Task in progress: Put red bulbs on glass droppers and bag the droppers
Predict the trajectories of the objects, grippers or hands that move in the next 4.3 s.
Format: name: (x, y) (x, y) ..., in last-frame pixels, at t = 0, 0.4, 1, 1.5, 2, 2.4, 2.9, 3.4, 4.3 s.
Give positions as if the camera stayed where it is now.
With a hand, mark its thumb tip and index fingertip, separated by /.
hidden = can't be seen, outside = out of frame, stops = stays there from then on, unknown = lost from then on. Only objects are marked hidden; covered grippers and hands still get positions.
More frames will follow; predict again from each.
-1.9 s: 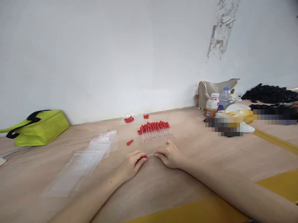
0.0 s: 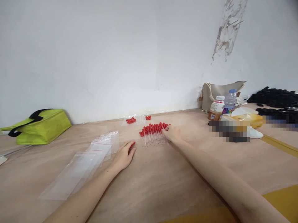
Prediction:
red rubber bulb: (133, 144) (132, 145) (125, 144) (143, 154) (144, 155) (146, 158) (145, 165) (139, 152) hidden
glass dropper tube: hidden hidden hidden (163, 145) (153, 153) (152, 158) (153, 162) (150, 156) hidden
left hand: (135, 148)/(136, 142) (131, 146)/(133, 144) (126, 144)/(128, 143) (144, 155)/(147, 153) (146, 157)/(148, 155) (148, 159)/(150, 160) (150, 165)/(151, 167) (146, 154)/(144, 147) unknown
right hand: (164, 130)/(166, 134) (156, 132)/(158, 134) (135, 137)/(137, 137) (166, 149)/(162, 147) (160, 155)/(156, 156) (159, 158)/(154, 159) (157, 161)/(160, 166) (156, 159)/(157, 162) (163, 152)/(165, 156)

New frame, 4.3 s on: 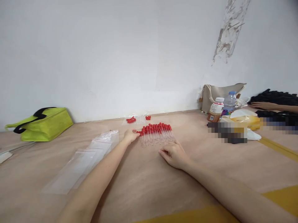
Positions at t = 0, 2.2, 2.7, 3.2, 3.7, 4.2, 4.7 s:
clear zip bag: (65, 177) hidden (142, 163) (146, 161) (147, 158) (148, 161) (152, 158)
right hand: (161, 151)/(163, 155) (170, 158)/(164, 151) (169, 159)/(162, 154) (167, 176)/(158, 160) (163, 172)/(156, 159) (166, 179)/(155, 169) (163, 133)/(164, 132)

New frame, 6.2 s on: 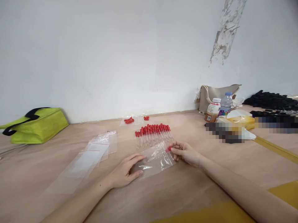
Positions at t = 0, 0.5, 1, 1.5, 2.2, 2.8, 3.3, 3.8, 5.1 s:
glass dropper with red bulb: (165, 152) (158, 162) stops
glass dropper with red bulb: hidden (169, 132) (164, 125) (170, 123) (167, 150) (157, 160) stops
glass dropper with red bulb: hidden hidden hidden hidden hidden (169, 132) (169, 132) hidden (159, 156)
right hand: (171, 149)/(171, 147) (167, 147)/(167, 148) (162, 124)/(162, 124) (169, 117)/(169, 120) (172, 145)/(174, 146) (168, 155)/(167, 157) (170, 126)/(171, 127) unknown

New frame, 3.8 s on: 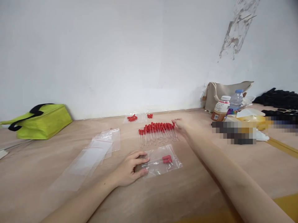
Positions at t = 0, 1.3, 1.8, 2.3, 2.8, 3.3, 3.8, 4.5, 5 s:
glass dropper with red bulb: hidden (197, 138) (197, 138) (195, 140) (194, 141) (185, 144) (173, 150) (159, 154) (159, 154)
left hand: (147, 171)/(151, 160) (147, 169)/(150, 155) (147, 169)/(150, 156) (147, 170)/(152, 159) (147, 170)/(151, 159) (147, 170)/(151, 159) (147, 168)/(150, 151) (147, 169)/(151, 153) (146, 169)/(152, 159)

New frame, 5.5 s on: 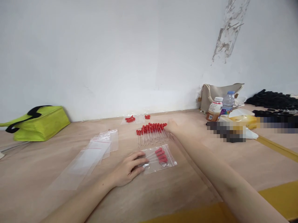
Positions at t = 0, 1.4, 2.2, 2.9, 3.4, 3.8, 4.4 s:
clear zip bag: (157, 159) (157, 159) (158, 161) (178, 130) (181, 130) (179, 129) (182, 130)
clear zip bag: hidden hidden hidden (71, 172) (81, 160) (89, 150) (148, 159)
glass dropper with red bulb: (165, 127) (167, 151) (158, 158) hidden hidden hidden hidden
glass dropper with red bulb: hidden hidden hidden hidden hidden (169, 130) (162, 128)
left hand: (143, 168)/(150, 161) (144, 167)/(150, 160) (143, 169)/(149, 155) (127, 149)/(127, 147) unknown
right hand: (163, 127)/(163, 123) (171, 148)/(172, 146) (169, 145)/(170, 144) (186, 129)/(182, 128) (187, 129)/(186, 127) (182, 130)/(185, 127) (161, 129)/(162, 129)

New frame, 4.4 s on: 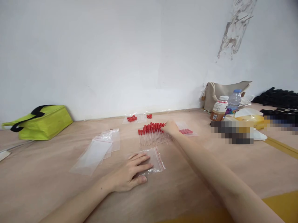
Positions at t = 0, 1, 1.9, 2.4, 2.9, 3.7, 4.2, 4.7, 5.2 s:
clear zip bag: (150, 161) (155, 162) (153, 161) (155, 160) (159, 159) (161, 159) stops
glass dropper with red bulb: (164, 128) (176, 141) (166, 155) (165, 155) (163, 159) stops
glass dropper with red bulb: hidden hidden hidden hidden hidden (171, 131) (166, 127) (171, 122) (180, 139)
left hand: (147, 179)/(154, 166) (151, 181)/(159, 167) (150, 187)/(160, 170) (150, 186)/(160, 170) (144, 181)/(153, 171) (144, 180)/(153, 171) (145, 181)/(153, 172) stops
right hand: (163, 129)/(164, 128) (173, 141)/(178, 130) (171, 158)/(171, 152) (167, 159)/(167, 154) (172, 156)/(168, 155) (171, 147)/(172, 148) (165, 127)/(165, 126) (168, 124)/(167, 124) (179, 137)/(185, 132)

